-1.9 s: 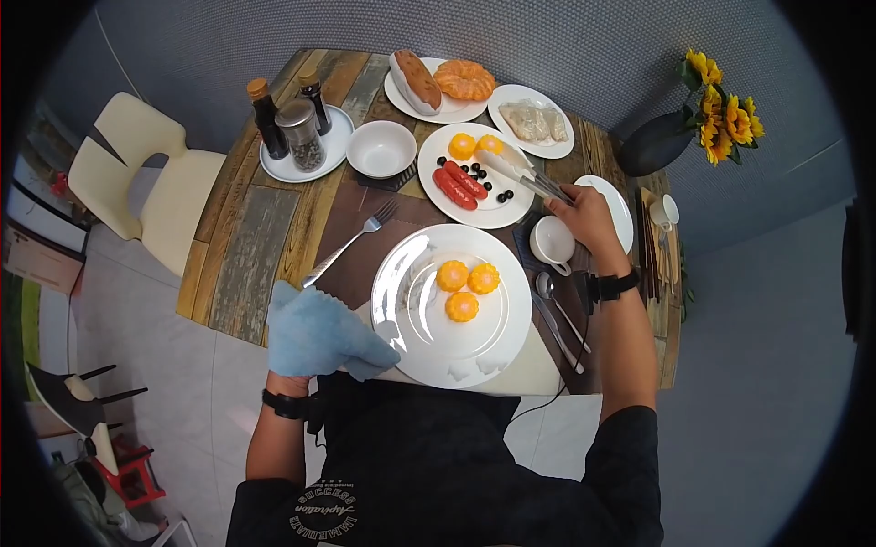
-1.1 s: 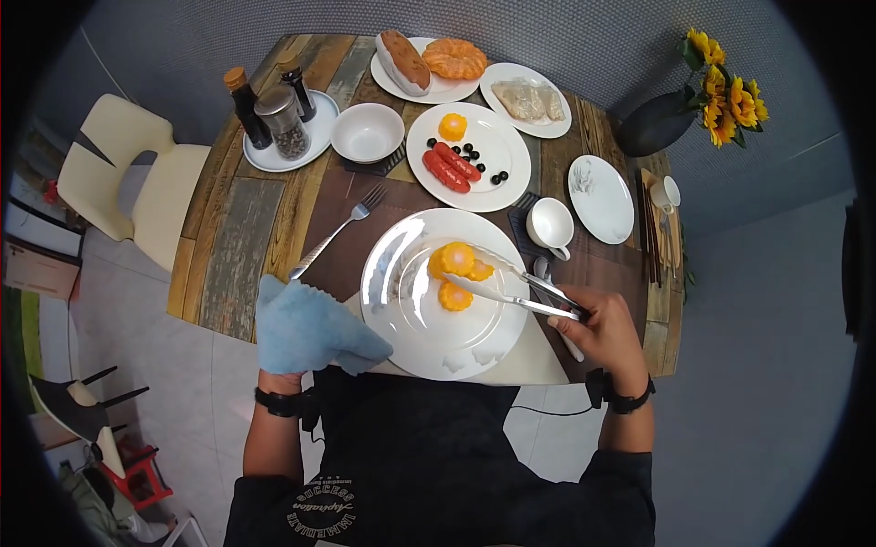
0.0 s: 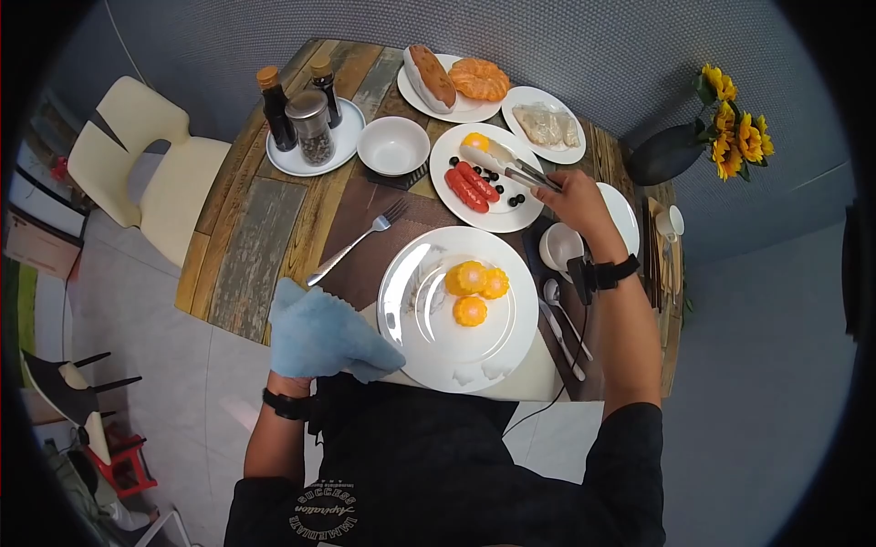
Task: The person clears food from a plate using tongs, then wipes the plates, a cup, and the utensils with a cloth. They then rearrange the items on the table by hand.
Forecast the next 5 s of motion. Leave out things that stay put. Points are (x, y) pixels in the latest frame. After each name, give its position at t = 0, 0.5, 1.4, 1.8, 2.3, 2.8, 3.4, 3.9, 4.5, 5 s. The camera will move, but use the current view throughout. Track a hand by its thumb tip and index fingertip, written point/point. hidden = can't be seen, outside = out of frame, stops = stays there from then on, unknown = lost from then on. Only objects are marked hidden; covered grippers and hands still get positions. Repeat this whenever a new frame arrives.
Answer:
metal tongs: (516, 168) (568, 240) (563, 252) (515, 214) (512, 216) (523, 214) (484, 354) (494, 351) (521, 205) (516, 208)
corn cob piece: (475, 144) (520, 204) (503, 274) stops
red sausage: (465, 191) (465, 191) (465, 191) (465, 191) (463, 188) (469, 176) (427, 327) (423, 333) stops
right hand: (538, 192)/(548, 186) (595, 276)/(600, 256) (593, 294)/(602, 269) (539, 244)/(548, 232) (536, 244)/(545, 233) (551, 253)/(556, 239) (518, 384)/(527, 360) (530, 384)/(539, 356) (548, 237)/(557, 223) (540, 237)/(549, 222)

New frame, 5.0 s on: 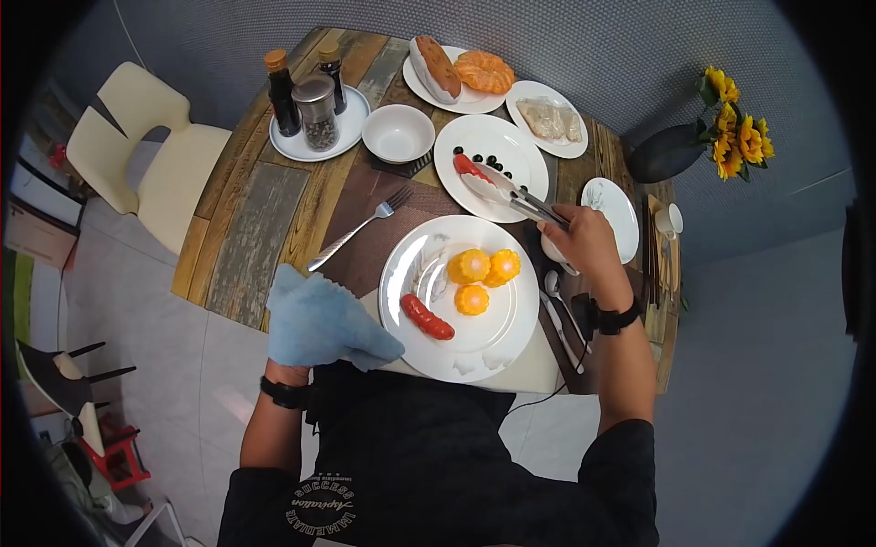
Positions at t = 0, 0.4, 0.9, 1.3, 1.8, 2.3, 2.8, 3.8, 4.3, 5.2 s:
metal tongs: (520, 198) (537, 210) (495, 341) (497, 335) (525, 181) (528, 177) (555, 204) (530, 202) (536, 207) (493, 310)
red sausage: (474, 171) (486, 169) (444, 307) (437, 305) stops
bunch of blueberries: hidden hidden (512, 173) (512, 173) (512, 173) (512, 173) (512, 173) hidden hidden (461, 284)
right hand: (543, 227)/(553, 213) (563, 249)/(572, 234) (527, 375)/(537, 350) (525, 375)/(537, 348) (551, 216)/(560, 202) (553, 201)/(559, 195) (579, 233)/(589, 221) (551, 229)/(560, 220) (557, 231)/(562, 225) (525, 344)/(532, 323)

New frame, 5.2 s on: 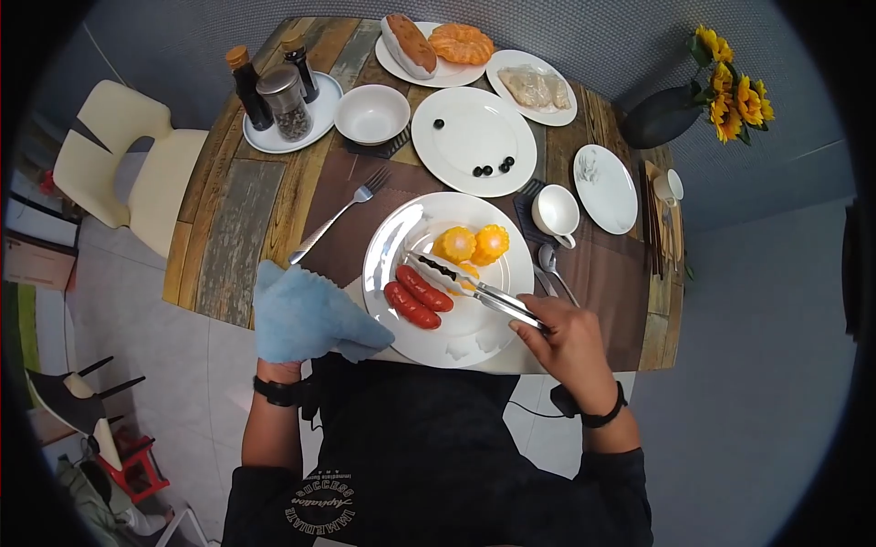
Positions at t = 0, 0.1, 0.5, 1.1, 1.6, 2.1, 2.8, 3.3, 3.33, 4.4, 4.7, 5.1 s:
metal tongs: (480, 291) (478, 292) (478, 297) (493, 285) (495, 149) (497, 165) (488, 293) (541, 195) (538, 192) (515, 199) (508, 216) (475, 292)
bunch of blueberries: (438, 267) (436, 269) (432, 272) (420, 246) stops
blueberry: (438, 123) (438, 123) (438, 123) (438, 123) (438, 123) (438, 136) (425, 258) (411, 253) stops
bunch of blueberries: (490, 170) (490, 170) (490, 170) (490, 170) (490, 170) (490, 170) (490, 170) (490, 170) (490, 170) (489, 176) (472, 188) (441, 267)
right hand: (517, 326)/(523, 303) (512, 327)/(520, 303) (513, 333)/(522, 305) (527, 328)/(537, 293) (526, 178)/(536, 165) (526, 194)/(532, 181) (523, 328)/(532, 299) (567, 233)/(582, 225) (565, 229)/(580, 224) (536, 229)/(549, 226) (542, 260)/(552, 247) (504, 331)/(515, 304)

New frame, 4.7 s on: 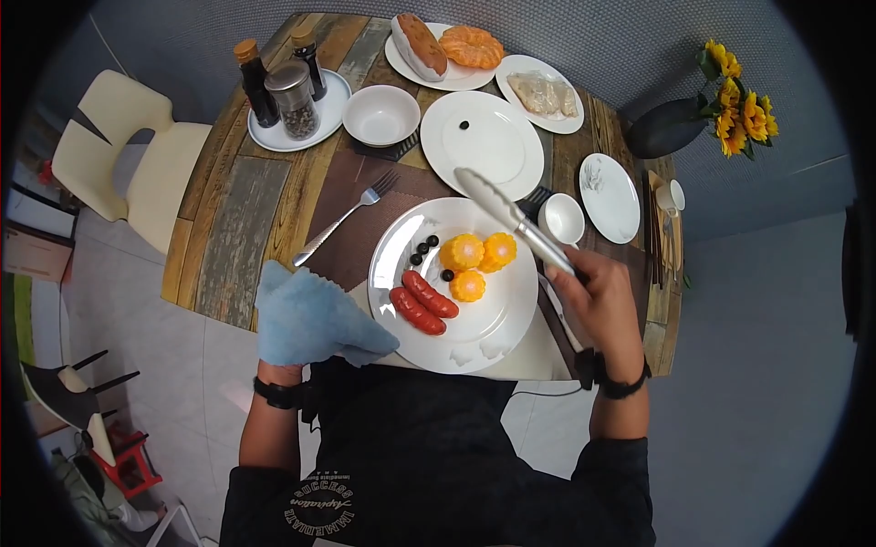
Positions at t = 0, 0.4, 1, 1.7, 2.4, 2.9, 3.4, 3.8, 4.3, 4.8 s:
metal tongs: (519, 226) (482, 299) (515, 254) (504, 159) (500, 299) (513, 300) (621, 242) (636, 258) stops
plain white round plate: (482, 146) (482, 146) (482, 146) (482, 146) (482, 146) (482, 146) (482, 146) (482, 146) (485, 146) (498, 138)
bunch of blueberries: (483, 196) (449, 273) (440, 281) stops
blueberry: (464, 124) (464, 124) (464, 124) (462, 132) (433, 256) (429, 267) stops
right hand: (552, 271)/(560, 257) (510, 339)/(522, 313) (543, 307)/(562, 275) (533, 182)/(542, 174) (528, 337)/(536, 310) (537, 342)/(553, 307) (612, 273)/(637, 268) (622, 235)/(642, 214) (531, 155)/(538, 165) (544, 136)/(536, 135)

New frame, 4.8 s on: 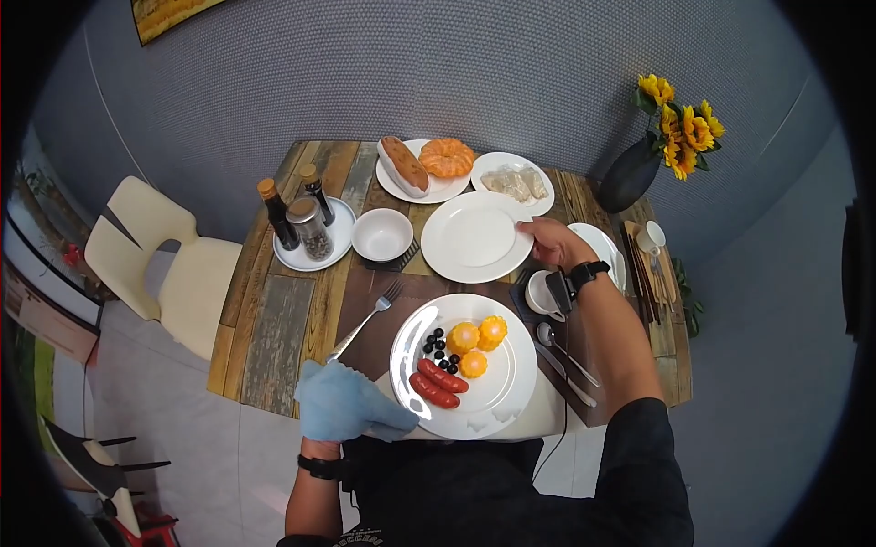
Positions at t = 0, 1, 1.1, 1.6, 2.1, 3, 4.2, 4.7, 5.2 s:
blue cloth: (348, 405) (408, 446) (399, 436) (394, 408) (247, 364) (371, 380) (427, 398) (425, 422) (407, 417)
plain white round plate: (478, 237) (422, 382) (422, 377) (422, 341) (382, 393) (369, 427) (400, 377) (397, 397) (376, 392)
left hand: (358, 393)/(353, 396) (406, 460)/(389, 405) (382, 438)/(358, 383) (395, 432)/(378, 378) (227, 351)/(239, 358) (374, 439)/(363, 393) (440, 469)/(441, 412) (307, 412)/(341, 392) (301, 421)/(323, 394)
right hand: (517, 224)/(511, 225) (488, 396)/(471, 358) (484, 396)/(467, 358) (490, 363)/(478, 326) (451, 391)/(432, 362) (416, 422)/(398, 396) (469, 374)/(454, 345) (469, 384)/(451, 350) (419, 450)/(405, 397)

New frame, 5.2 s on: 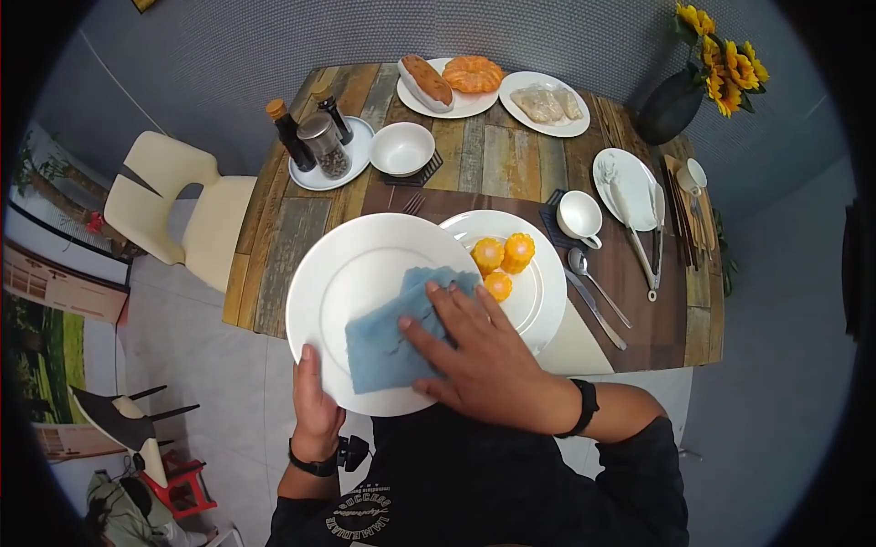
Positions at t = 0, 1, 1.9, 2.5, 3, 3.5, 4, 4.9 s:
blue cloth: (404, 335) (412, 327) (402, 357) (554, 320) (661, 312) (682, 308) (682, 308) hidden
plain white round plate: (387, 313) (375, 321) (369, 294) (351, 289) (424, 295) (488, 320) (534, 214) (503, 157)
left hand: (300, 344)/(329, 315) (293, 356)/(317, 323) (289, 341)/(315, 306) (268, 334)/(291, 303) (325, 315)/(358, 289) (395, 318)/(429, 306) (371, 307)/(389, 303) (379, 311)/(379, 324)
right hand: (426, 380)/(410, 314) (418, 378)/(415, 298) (389, 394)/(372, 340) (572, 329)/(574, 289) (661, 320)/(681, 290) (569, 348)/(550, 331) (615, 246)/(599, 229) (556, 157)/(550, 158)

